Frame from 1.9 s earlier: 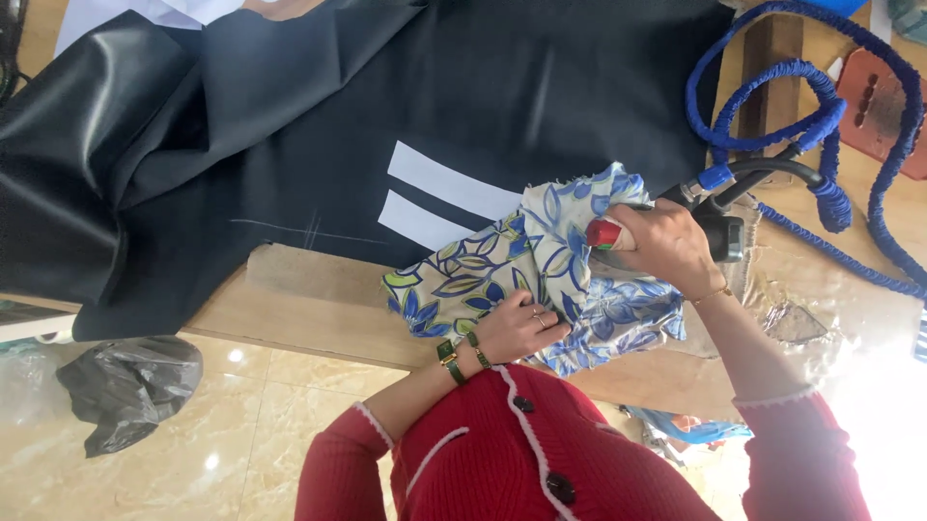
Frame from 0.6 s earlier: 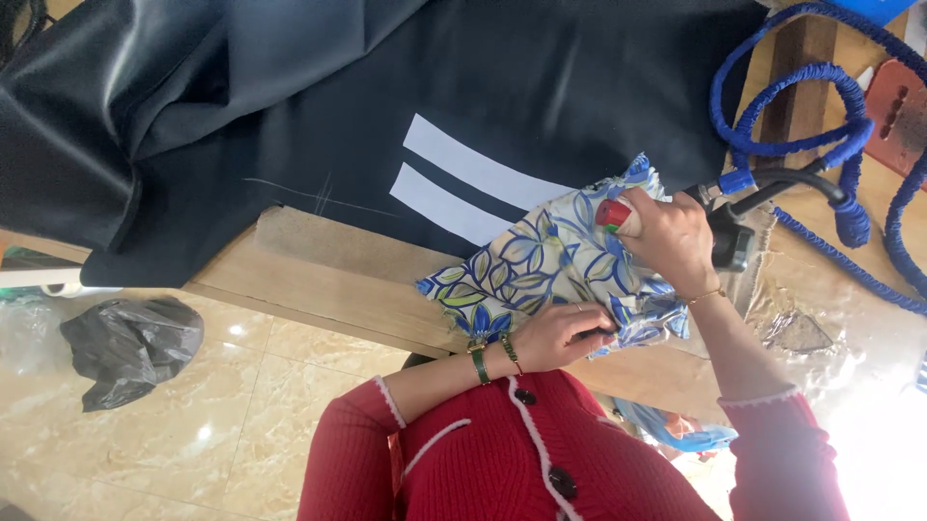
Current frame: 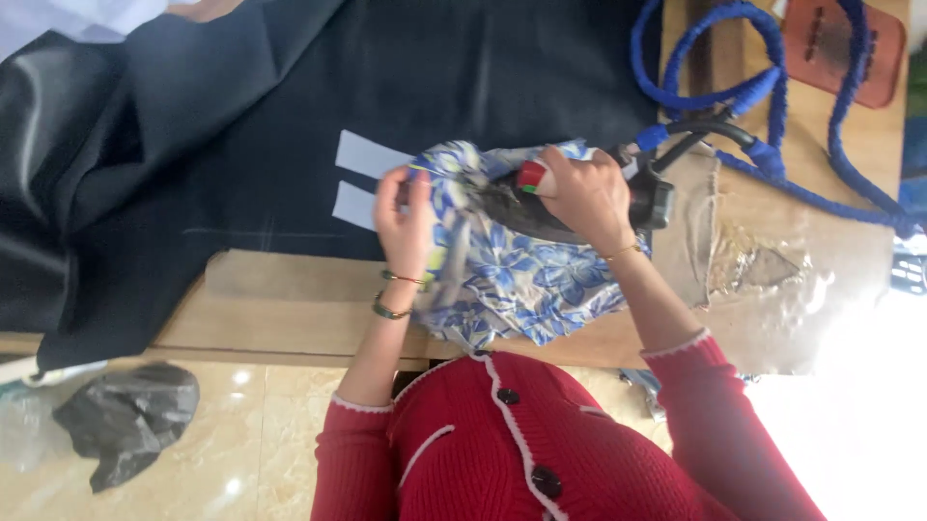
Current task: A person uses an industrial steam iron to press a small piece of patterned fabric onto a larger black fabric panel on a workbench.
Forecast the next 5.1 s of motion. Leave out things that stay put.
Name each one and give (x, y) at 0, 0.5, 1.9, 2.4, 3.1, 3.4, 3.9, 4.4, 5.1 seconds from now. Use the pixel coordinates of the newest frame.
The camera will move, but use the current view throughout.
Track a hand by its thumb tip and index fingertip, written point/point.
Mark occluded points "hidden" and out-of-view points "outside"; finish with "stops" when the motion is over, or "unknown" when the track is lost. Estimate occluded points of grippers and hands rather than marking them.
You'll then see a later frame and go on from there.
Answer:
steam iron with red handle: (572, 200) (589, 232) (579, 263) (579, 263) (579, 263) (579, 263) (579, 263) (579, 263) (568, 216)
blue floral fabric piece: (510, 253) (508, 229) (496, 216) (498, 220) (503, 229) (507, 227) (492, 235) stops
reddish-orange iron rest pad: (843, 49) (843, 49) (843, 49) (843, 49) (903, 78) outside (763, 317) (769, 307) (766, 309)
left hand: (424, 180)/(417, 174) (415, 171)/(410, 167) (430, 216)/(419, 212) (442, 221)/(424, 215) (442, 236)/(431, 231) (437, 239)/(431, 233) (468, 242)/(466, 235) (465, 293)/(463, 286) (479, 320)/(475, 304)
right hand: (547, 186)/(549, 164) (557, 225)/(565, 213) (921, 112)/(903, 116) (916, 103)/(917, 95) outside outside (761, 389)/(766, 392) (735, 344)/(785, 350) (571, 203)/(567, 200)

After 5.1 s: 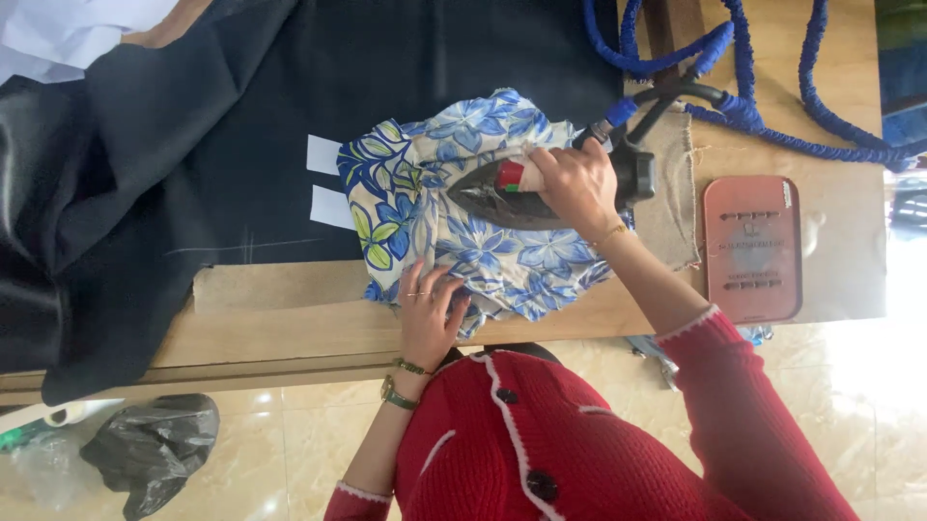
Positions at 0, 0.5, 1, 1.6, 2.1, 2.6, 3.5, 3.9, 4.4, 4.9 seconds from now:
steam iron with red handle: (547, 185) (534, 164) (559, 214) (569, 229) (583, 226) (582, 228) (578, 230) (602, 239) (762, 247) (780, 243)
blue floral fabric piece: (471, 210) (469, 210) (468, 207) (475, 215) (487, 252) (486, 261) (483, 264) (474, 247) (487, 242) (487, 242)
left hand: (470, 298)/(465, 283) (492, 314)/(491, 289) (472, 276)/(467, 269) (389, 153)/(370, 137) (503, 329)/(504, 322) (519, 329)/(518, 320) (448, 272)/(450, 271) (374, 216)/(364, 208) (528, 277)/(525, 259) (518, 191)/(528, 165)
right hand: (546, 170)/(541, 166) (526, 147)/(520, 141) (549, 202)/(549, 198) (567, 217)/(567, 224) (558, 216)/(562, 224) (561, 217)/(565, 225) (561, 222)/(563, 222) (604, 224)/(594, 219) (783, 226)/(769, 235) (743, 270)/(764, 214)

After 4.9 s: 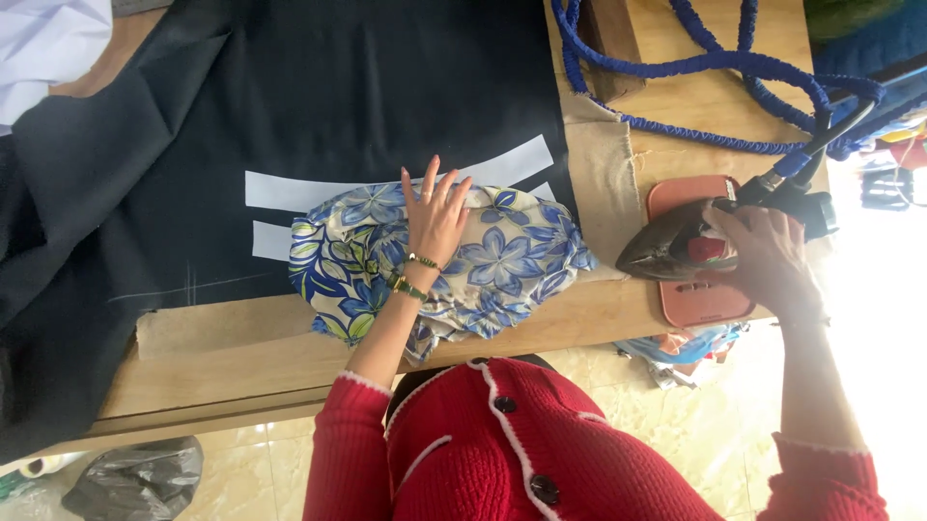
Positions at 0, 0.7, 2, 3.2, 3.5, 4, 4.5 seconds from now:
steam iron with red handle: (721, 242) (723, 230) (723, 230) (558, 179) (545, 151) (541, 141) (539, 145)
blue floral fabric piece: (437, 263) (423, 311) (499, 206) stops
left hand: (465, 208)/(471, 182) (449, 376)/(459, 352) (538, 153)/(542, 142) (503, 287)/(491, 265) (500, 290)/(493, 272) (467, 323)/(465, 307) (400, 310)/(369, 273)
right hand: (691, 270)/(706, 214) (566, 319)/(556, 304) (682, 241)/(709, 188) (563, 176)/(552, 167) (531, 143)/(532, 139) (521, 140)/(539, 130) (520, 118)/(544, 129)

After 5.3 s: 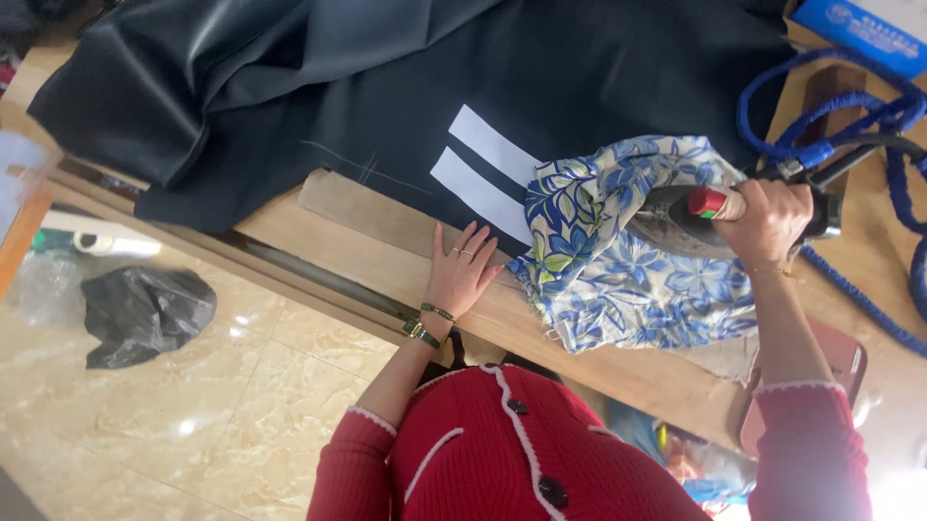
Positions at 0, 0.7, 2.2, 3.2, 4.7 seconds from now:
left hand: (502, 264)/(495, 242) (520, 286)/(503, 263) (519, 281)/(501, 262) stops
right hand: (714, 183)/(741, 207) (721, 173)/(741, 194) (725, 174)/(735, 186) (724, 170)/(736, 185) (723, 187)/(740, 195)

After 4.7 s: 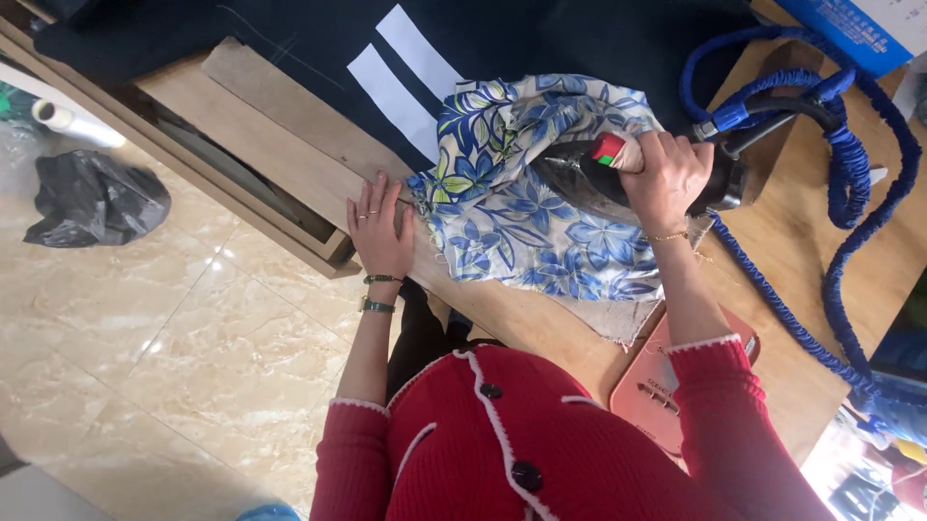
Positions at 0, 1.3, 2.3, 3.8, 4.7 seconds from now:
steam iron with red handle: (633, 171) (610, 196) (605, 221) (602, 218) (598, 216)
left hand: (411, 206)/(400, 182) (409, 206)/(398, 185) (408, 205)/(399, 185) (350, 191)/(346, 221) (434, 215)/(438, 221)
right hand: (627, 140)/(640, 150) (610, 161)/(613, 170) (601, 185)/(604, 197) (591, 182)/(601, 194) (590, 179)/(601, 196)

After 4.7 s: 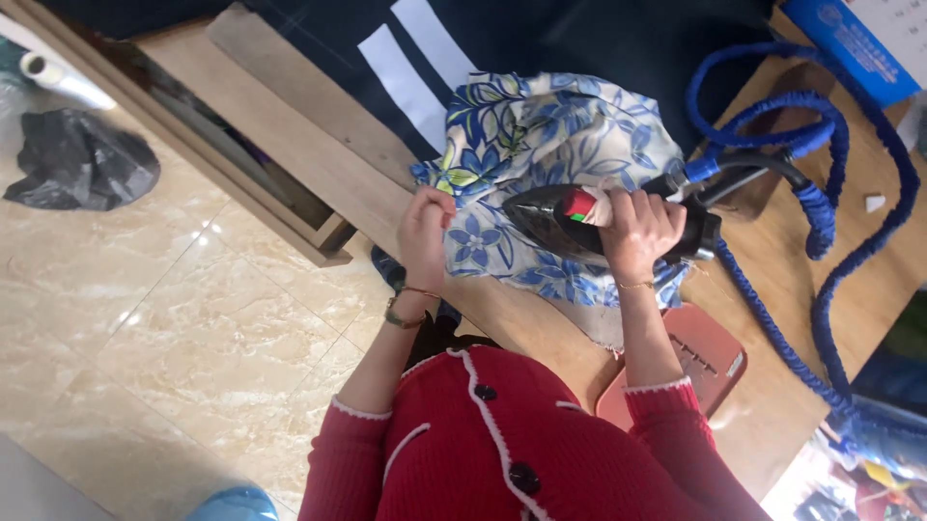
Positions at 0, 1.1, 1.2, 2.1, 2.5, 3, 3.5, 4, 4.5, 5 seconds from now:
steam iron with red handle: (608, 221) (629, 205) (626, 218) (623, 225) (623, 225) (626, 226) (633, 192) (623, 202) (605, 257) (614, 232)
left hand: (443, 206)/(447, 212) (527, 252)/(527, 231) (525, 251)/(524, 236) (525, 251)/(524, 243) (526, 252)/(523, 246) (525, 252)/(521, 246) (525, 251)/(520, 247) (526, 252)/(520, 247) (521, 252)/(519, 248) (509, 255)/(505, 251)
right hand: (604, 183)/(614, 201) (629, 164)/(641, 180) (630, 182)/(637, 198) (680, 274)/(703, 216) (671, 271)/(701, 216) (612, 224)/(627, 188) (635, 162)/(633, 155) (619, 177)/(620, 162) (593, 230)/(602, 231) (608, 201)/(617, 202)

